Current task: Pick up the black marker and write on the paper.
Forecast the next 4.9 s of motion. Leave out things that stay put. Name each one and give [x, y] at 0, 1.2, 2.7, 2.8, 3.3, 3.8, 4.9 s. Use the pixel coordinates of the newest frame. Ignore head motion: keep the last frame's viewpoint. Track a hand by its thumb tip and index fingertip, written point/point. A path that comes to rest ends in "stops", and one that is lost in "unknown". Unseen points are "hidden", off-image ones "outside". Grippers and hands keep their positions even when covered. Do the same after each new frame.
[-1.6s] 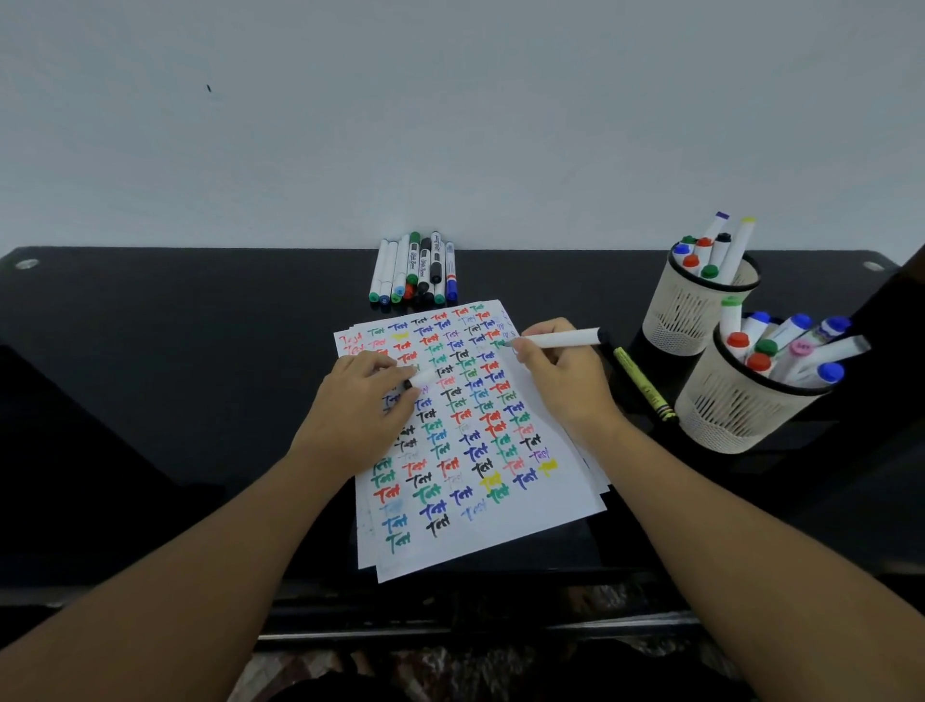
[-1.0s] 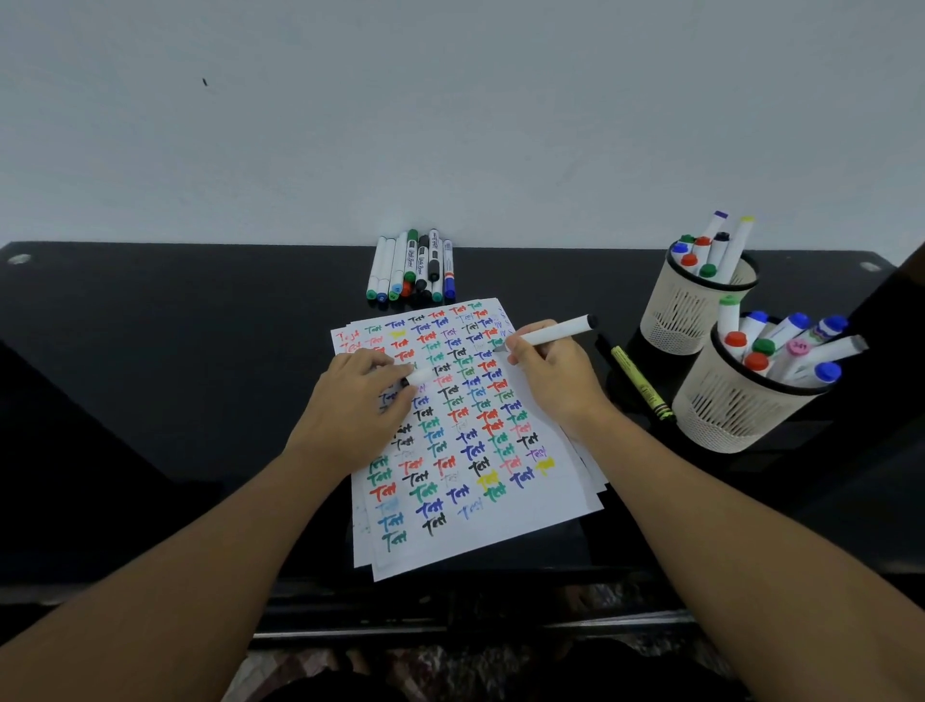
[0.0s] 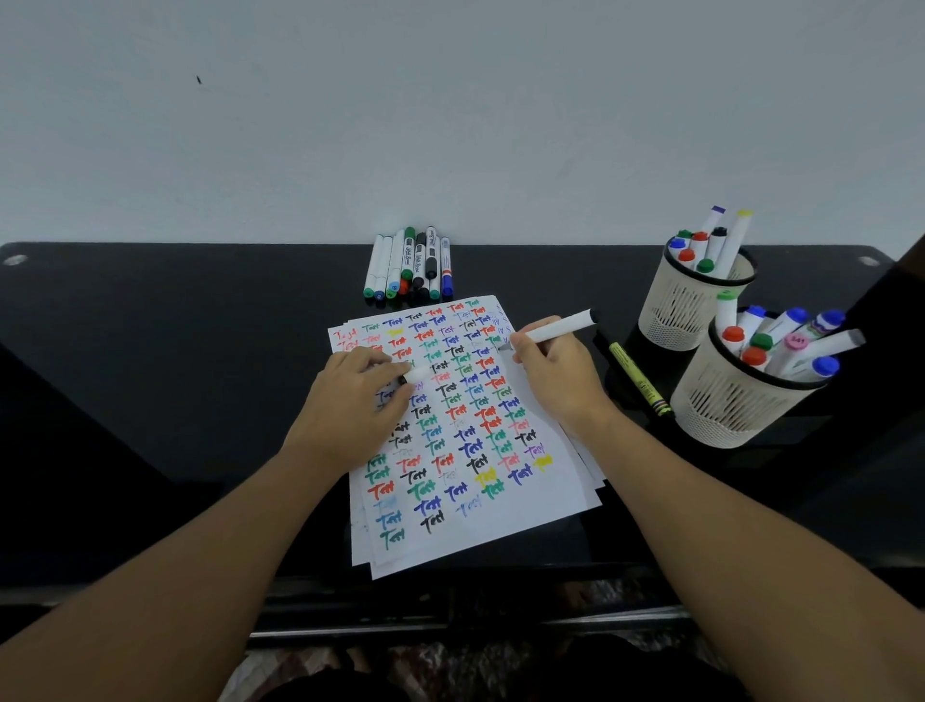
white marker with black ends: [552, 330] [563, 329] [455, 372] [447, 368] [448, 349] [471, 330] [717, 166]
left hand: [407, 386]/[406, 359] [408, 384]/[407, 359] [398, 378]/[403, 351] [396, 378]/[402, 353] [418, 383]/[388, 323] [428, 397]/[402, 357] [429, 401]/[404, 357]
right hand: [520, 331]/[518, 339] [528, 326]/[528, 328] [461, 375]/[446, 354] [454, 372]/[440, 351] [459, 358]/[425, 312] [479, 345]/[448, 299] [690, 171]/[707, 175]

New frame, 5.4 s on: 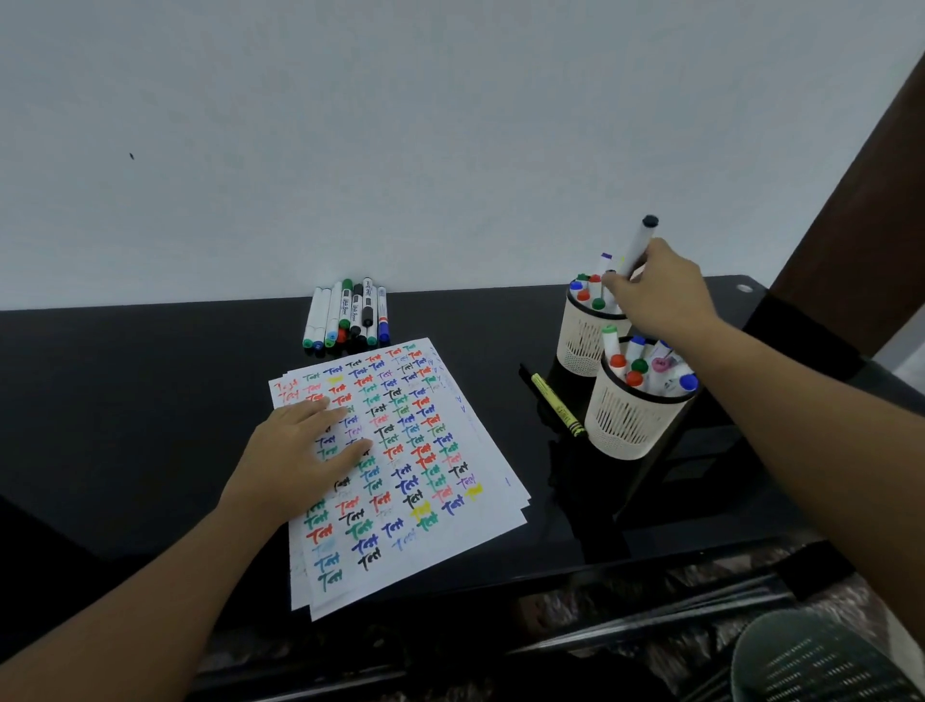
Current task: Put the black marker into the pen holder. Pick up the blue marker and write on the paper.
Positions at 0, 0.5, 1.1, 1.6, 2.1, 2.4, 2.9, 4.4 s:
white marker with black ends: [633, 253] [630, 268] [627, 286] stops
blue marker with red lettering: [383, 313] [383, 313] [383, 313] [383, 312] [404, 311] [389, 356] [382, 417] [488, 359]
left hand: [366, 442]/[342, 404] [367, 443]/[342, 405] [366, 438]/[343, 402] [365, 437]/[342, 401] [362, 433]/[341, 400] [360, 430]/[340, 397] [350, 432]/[345, 393] [350, 436]/[348, 402]
right hand: [604, 271]/[630, 268] [547, 262]/[560, 265] [406, 350]/[390, 342] [386, 342]/[384, 338] [400, 314]/[399, 305] [382, 359]/[368, 332] [367, 414]/[381, 413] [451, 365]/[445, 375]

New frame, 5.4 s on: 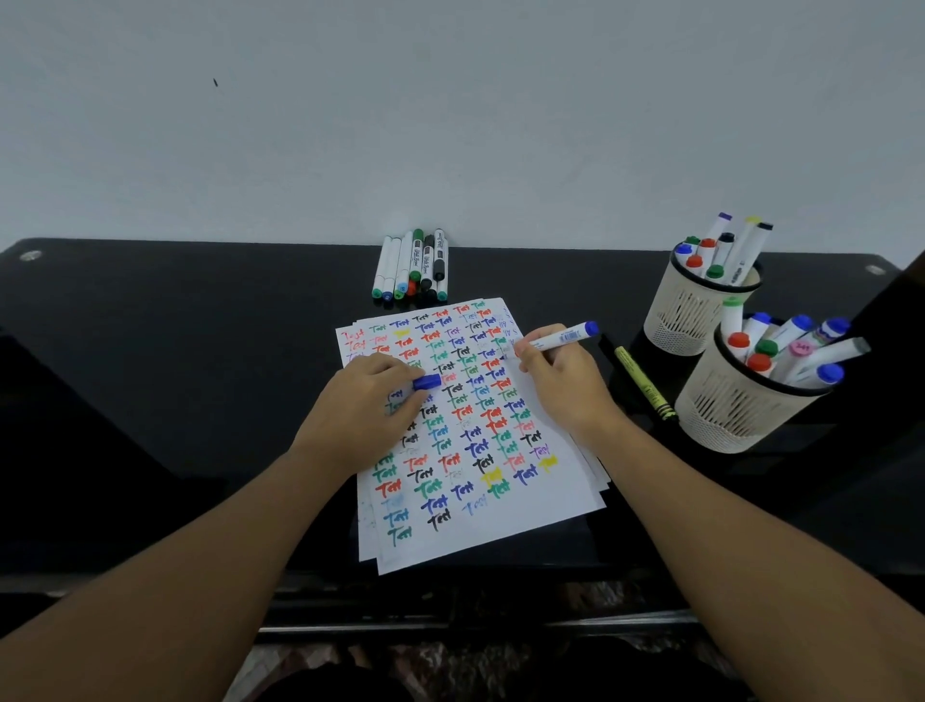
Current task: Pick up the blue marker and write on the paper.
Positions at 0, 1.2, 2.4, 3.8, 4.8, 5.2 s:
blue marker with red lettering: [559, 339] [570, 336] [521, 341] [452, 369] [476, 332] [519, 311]
blue marker cap: [426, 382] [426, 382] [417, 377] [427, 359] hidden hidden
left hand: [422, 391]/[422, 364] [421, 390]/[422, 364] [411, 383]/[413, 358] [416, 381]/[401, 324] [430, 395]/[408, 357] [430, 394]/[408, 359]
right hand: [520, 338]/[522, 347] [532, 338]/[534, 348] [528, 368]/[508, 313] [449, 368]/[423, 324] [488, 359]/[489, 325] [503, 313]/[489, 320]

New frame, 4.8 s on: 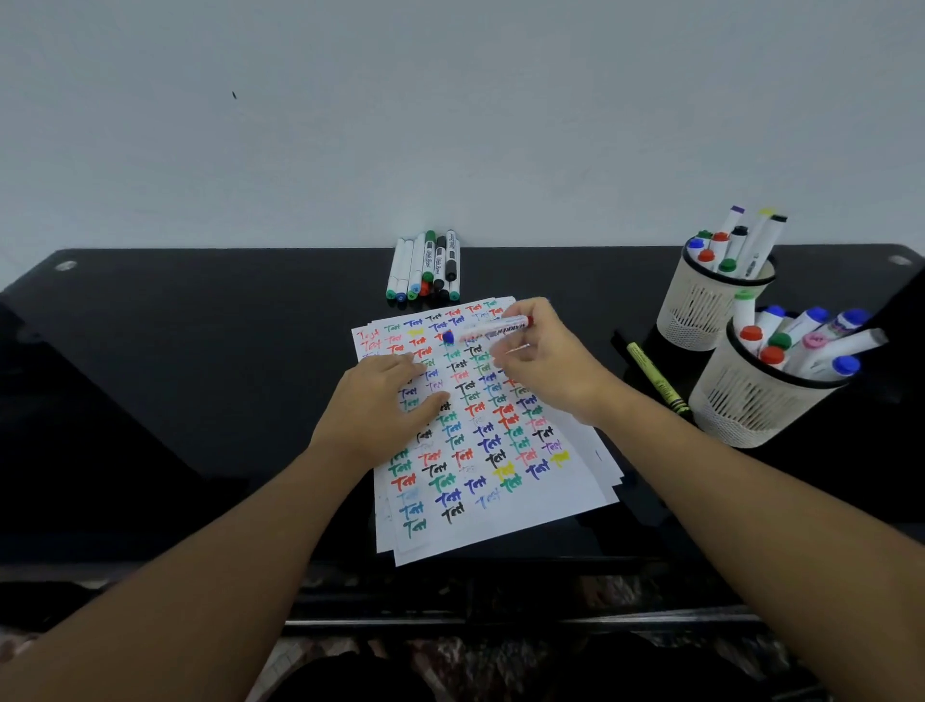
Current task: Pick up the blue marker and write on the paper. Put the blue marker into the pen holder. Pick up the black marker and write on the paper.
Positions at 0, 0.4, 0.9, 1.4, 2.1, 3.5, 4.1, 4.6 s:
blue marker with red lettering: [488, 330] [530, 309] [564, 292] [777, 165] [760, 211] [710, 247] stops
black whiteboard marker: [451, 256] [451, 256] [451, 256] [451, 256] [451, 256] [451, 256] [452, 256] [473, 256]
right hand: [501, 357]/[501, 323] [514, 311]/[500, 318] [535, 302]/[556, 288] [743, 170]/[756, 181] [722, 239]/[749, 241] [482, 289]/[461, 278] [462, 280]/[449, 276] [475, 253]/[481, 249]

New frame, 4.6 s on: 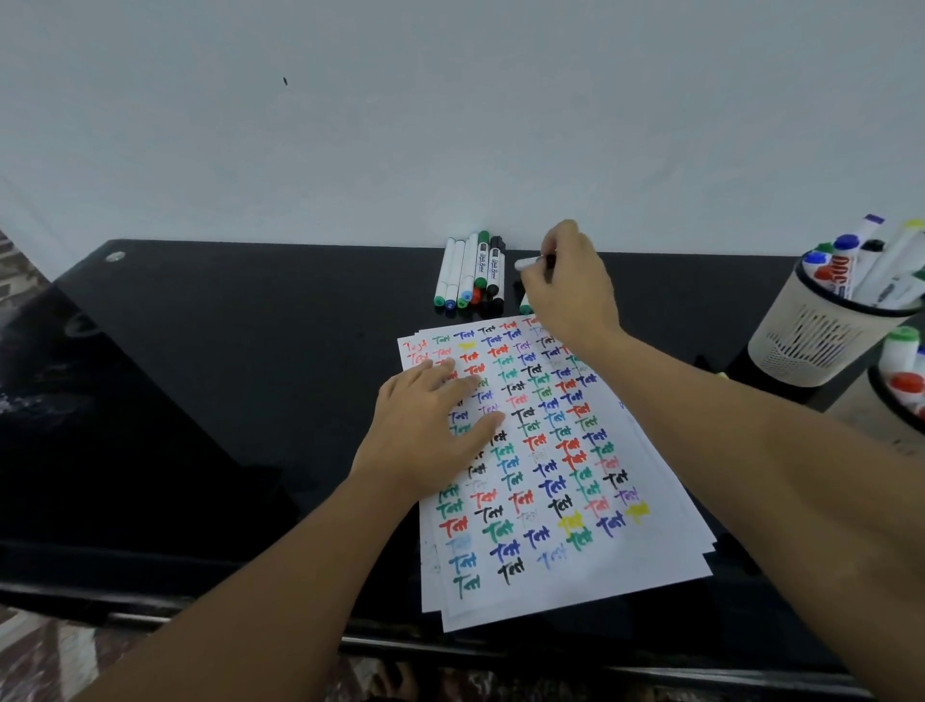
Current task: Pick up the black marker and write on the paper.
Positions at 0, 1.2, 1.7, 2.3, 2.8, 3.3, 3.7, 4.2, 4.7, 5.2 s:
black whiteboard marker: [536, 263] [528, 374] [519, 395] [600, 356] [646, 368] [643, 366] [636, 367] [639, 369] [642, 369] [648, 368]
slim white marker with green end: [526, 301] [540, 283] stops
left hand: [499, 409]/[476, 367] [485, 394]/[459, 340] [476, 401]/[483, 368] [477, 404]/[474, 378] [485, 408]/[484, 377] stops
right hand: [540, 260]/[547, 256] [515, 371]/[504, 355] [497, 396]/[512, 390] [586, 373]/[594, 344] [609, 366]/[609, 374] [609, 365]/[604, 382] [608, 367]/[601, 383] [613, 366]/[607, 379] [615, 366]/[610, 382] [619, 364]/[616, 385]

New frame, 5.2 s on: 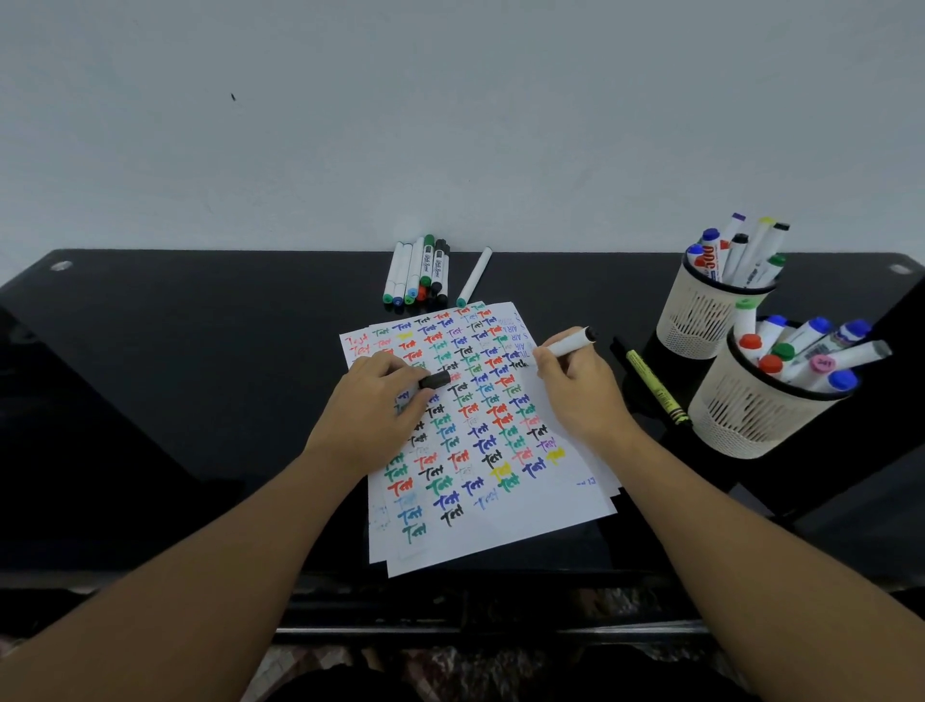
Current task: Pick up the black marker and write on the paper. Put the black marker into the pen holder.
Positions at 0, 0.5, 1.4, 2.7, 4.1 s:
black whiteboard marker: [565, 346] [565, 352] [489, 373] [515, 355] [786, 209]
left hand: [429, 390]/[427, 365] [421, 383]/[422, 358] [411, 375]/[414, 354] [437, 394]/[415, 357] [458, 412]/[434, 356]
right hand: [542, 344]/[542, 364] [548, 356]/[533, 326] [489, 382]/[476, 365] [509, 362]/[480, 324] [777, 206]/[785, 212]

